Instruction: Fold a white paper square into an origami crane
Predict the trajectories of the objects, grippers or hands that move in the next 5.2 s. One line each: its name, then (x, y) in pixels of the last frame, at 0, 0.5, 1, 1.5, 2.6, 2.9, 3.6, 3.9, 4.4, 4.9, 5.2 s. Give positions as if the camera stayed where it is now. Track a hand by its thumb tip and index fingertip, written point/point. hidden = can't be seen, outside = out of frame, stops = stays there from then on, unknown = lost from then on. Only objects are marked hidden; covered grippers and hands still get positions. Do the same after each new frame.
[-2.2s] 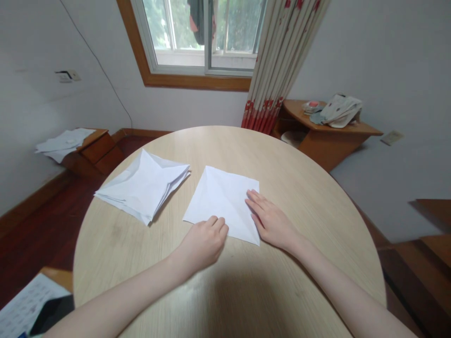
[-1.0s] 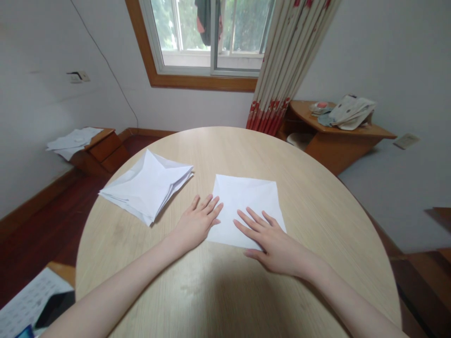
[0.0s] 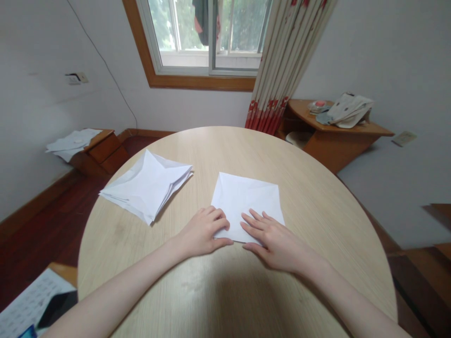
left hand: (233, 243)/(228, 231) (230, 229)/(226, 230) (227, 226)/(224, 227) (225, 225)/(221, 227) (226, 224)/(219, 230) (226, 225)/(218, 230) (222, 223)/(219, 227) (225, 228)/(222, 232) (222, 235)/(223, 236) (218, 239)/(220, 239) (215, 238)/(222, 239)
right hand: (246, 245)/(238, 226) (276, 241)/(251, 225) (264, 216)/(267, 224) (260, 208)/(274, 220) (261, 201)/(266, 211) (259, 201)/(266, 212) (261, 207)/(257, 196) (239, 221)/(238, 224) stops

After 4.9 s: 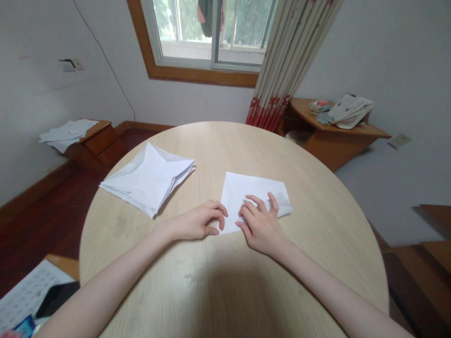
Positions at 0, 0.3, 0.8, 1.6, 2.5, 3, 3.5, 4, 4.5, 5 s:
white paper square: (252, 200) (253, 200) (252, 199) (252, 201) (252, 200) (252, 199) (241, 195) (231, 196) stops
left hand: (220, 233)/(222, 233) (218, 232)/(225, 233) (219, 237)/(235, 232) (208, 240)/(218, 246) (211, 239)/(220, 244) (233, 252)/(237, 234) (226, 233)/(235, 213) (222, 233)/(234, 221) (214, 238)/(233, 226) (220, 227)/(232, 222)
right hand: (239, 218)/(240, 219) (240, 218)/(241, 218) (242, 222)/(241, 219) (249, 222)/(245, 203) (258, 222)/(245, 199) (258, 220)/(246, 199) (260, 209)/(251, 203) (264, 220)/(243, 214) (256, 224)/(241, 216) (254, 221)/(246, 220)

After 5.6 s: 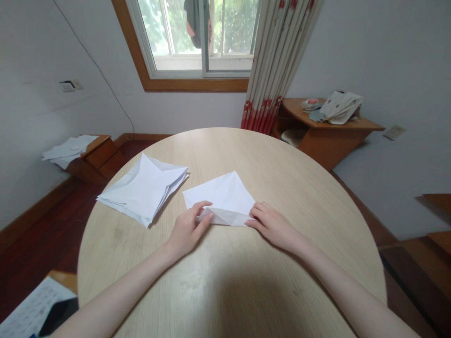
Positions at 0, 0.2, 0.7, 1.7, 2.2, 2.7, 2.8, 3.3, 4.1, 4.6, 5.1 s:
white paper square: (221, 201) (223, 201) (214, 206) (214, 207) (214, 207) (214, 208) (215, 208) stops
left hand: (209, 214)/(210, 206) (213, 220)/(217, 210) (226, 224)/(232, 217) (232, 223)/(226, 223) (232, 223)/(227, 223) (231, 223)/(227, 223) (231, 223)/(227, 223) (231, 223)/(226, 223) (226, 226)/(225, 223) (221, 226)/(226, 224) (237, 230)/(227, 234)
right hand: (246, 220)/(252, 225) (244, 221)/(251, 225) (240, 231)/(246, 232) (245, 230)/(249, 229) (249, 230)/(252, 227) unknown

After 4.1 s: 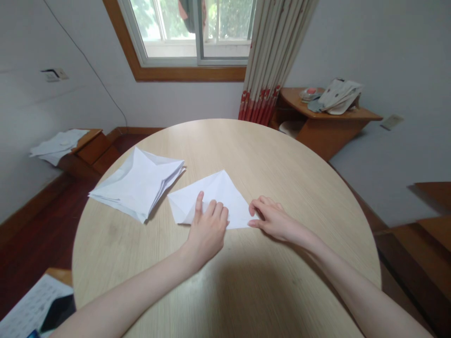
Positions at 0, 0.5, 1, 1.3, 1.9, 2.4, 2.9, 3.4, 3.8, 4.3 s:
white paper square: (214, 202) (216, 202) (215, 199) (220, 197) (239, 200) (242, 200) (242, 201) (245, 200) stops
left hand: (224, 219)/(223, 217) (220, 220)/(224, 218) (235, 224)/(225, 227) (228, 222)/(222, 221) (211, 206)/(216, 205) (219, 219)/(220, 216) (225, 238)/(217, 227) (214, 219)/(215, 221) (214, 214)/(215, 217) (214, 213)/(215, 217)
right hand: (250, 222)/(252, 217) (249, 212)/(253, 211) (246, 208)/(234, 199) (247, 211)/(237, 199) (243, 238)/(231, 218) (245, 247)/(228, 217) (241, 248)/(230, 212) (261, 226)/(239, 211) (300, 229)/(265, 197) (236, 241)/(228, 243)

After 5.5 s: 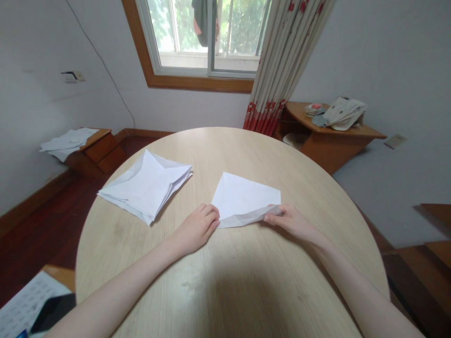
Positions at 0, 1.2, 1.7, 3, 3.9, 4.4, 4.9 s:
left hand: (220, 221)/(220, 225) (218, 221)/(217, 225) (220, 225)/(218, 228) (222, 239)/(229, 239) (222, 248)/(221, 247) (218, 253)/(212, 259) (216, 240)/(231, 246)
right hand: (262, 216)/(262, 223) (266, 198)/(267, 206) (277, 204)/(272, 189) (240, 225)/(242, 226) (242, 226)/(242, 227) (242, 227)/(242, 227) (244, 226)/(232, 214)

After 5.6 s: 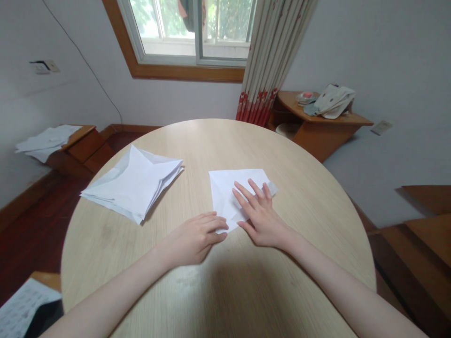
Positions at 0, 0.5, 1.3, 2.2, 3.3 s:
white paper square: (238, 196) (232, 196) (220, 197) (217, 198) (224, 197)
left hand: (218, 238)/(229, 240) (226, 244)/(236, 236) (221, 237)/(239, 232) (226, 241)/(239, 232) (230, 252)/(229, 230)
right hand: (241, 219)/(234, 190) (244, 215)/(242, 185) (235, 213)/(255, 175) (240, 207)/(245, 180) (254, 212)/(239, 207)

